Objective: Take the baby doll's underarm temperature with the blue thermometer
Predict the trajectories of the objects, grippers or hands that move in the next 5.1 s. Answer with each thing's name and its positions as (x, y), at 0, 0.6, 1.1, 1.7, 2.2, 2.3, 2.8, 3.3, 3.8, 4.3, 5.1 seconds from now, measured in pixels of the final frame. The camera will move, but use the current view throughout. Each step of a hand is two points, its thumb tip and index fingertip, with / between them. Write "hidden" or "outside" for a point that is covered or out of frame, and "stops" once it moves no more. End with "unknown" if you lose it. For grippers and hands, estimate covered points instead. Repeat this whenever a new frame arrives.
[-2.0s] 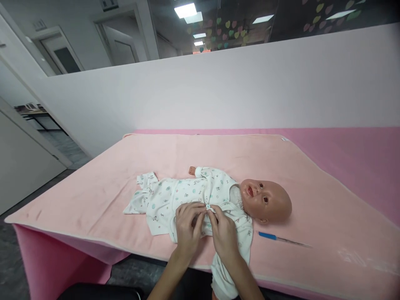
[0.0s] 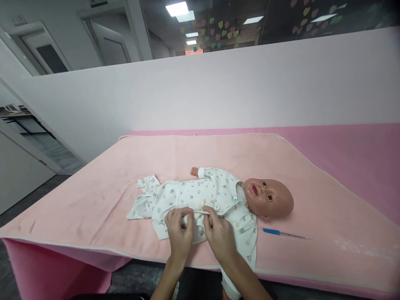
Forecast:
blue-tipped thermometer: (286, 234) (286, 234) (291, 235) (284, 224) hidden hidden hidden hidden hidden hidden hidden
white patterned baby onesie: (195, 203) (199, 207) (198, 210) (200, 207) (201, 208) (200, 208) (201, 208) (199, 206) (198, 208) (203, 208) (203, 208)
left hand: (191, 214)/(192, 214) (227, 197)/(231, 198) (207, 180)/(210, 189) (214, 159)/(213, 159) (223, 165)/(223, 167) (226, 167)/(224, 168) (214, 179)/(226, 168) (175, 221)/(181, 225) (221, 178)/(218, 171) (220, 170)/(213, 178) (219, 170)/(213, 178)
right hand: (207, 215)/(202, 211) (304, 244)/(297, 231) (319, 241)/(309, 237) (310, 223)/(304, 217) (222, 178)/(221, 183) (221, 178)/(222, 183) (233, 170)/(233, 166) (246, 213)/(236, 209) (245, 222)/(235, 209) (280, 170)/(272, 173) (289, 175)/(276, 173)

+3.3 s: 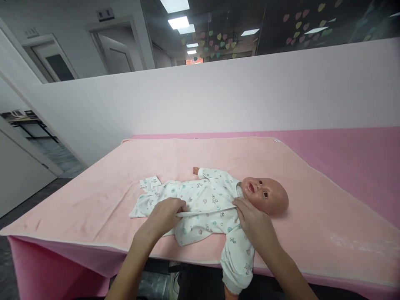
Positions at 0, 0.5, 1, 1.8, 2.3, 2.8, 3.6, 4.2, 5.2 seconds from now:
left hand: (175, 217)/(181, 221) (218, 176)/(216, 170) (218, 170)/(212, 179) (217, 170)/(212, 179) (216, 171)/(212, 179) stops
right hand: (243, 209)/(233, 206) (241, 217)/(232, 206) (274, 169)/(267, 172) (283, 174)/(271, 173) (281, 177)/(267, 174) (275, 179)/(263, 176) (280, 178)/(269, 176) (274, 181)/(263, 177) unknown

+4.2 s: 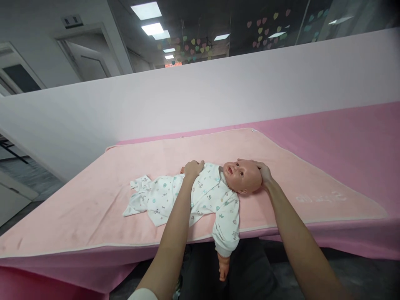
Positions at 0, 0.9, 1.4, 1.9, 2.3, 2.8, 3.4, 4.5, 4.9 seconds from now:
blue-tipped thermometer: hidden hidden hidden hidden hidden hidden (230, 136) (196, 155) (266, 209)
white patterned baby onesie: (194, 196) (194, 196) (191, 196) (191, 194) (189, 194) (187, 194) (186, 193) (188, 194) (188, 196)
left hand: (202, 162)/(200, 169) (204, 161)/(202, 169) (212, 177)/(211, 173) (217, 181)/(217, 176) unknown

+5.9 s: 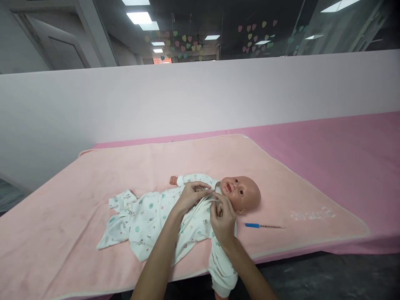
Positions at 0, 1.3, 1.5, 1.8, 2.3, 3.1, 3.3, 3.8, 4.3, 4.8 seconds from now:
left hand: (213, 192)/(212, 190) (212, 201)/(213, 197) (212, 201)/(213, 199) (212, 200)/(213, 200) (190, 213)/(193, 203) (190, 220)/(194, 211) (191, 221)/(194, 216) (169, 235)/(166, 240) (193, 218)/(194, 210) (191, 217)/(196, 214)
right hand: (217, 203)/(213, 194) (217, 202)/(215, 199) (218, 203)/(216, 202) (217, 203)/(212, 200) (208, 209)/(200, 202) (199, 217)/(190, 211) (201, 214)/(192, 210) stops

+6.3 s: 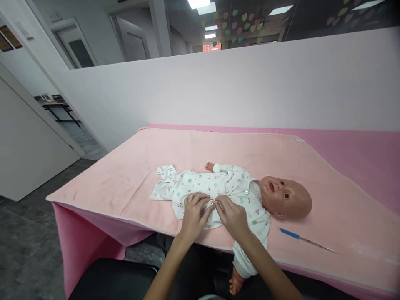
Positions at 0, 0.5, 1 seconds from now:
left hand: (211, 206)/(214, 202) (210, 207)/(213, 206) (206, 207)/(205, 207)

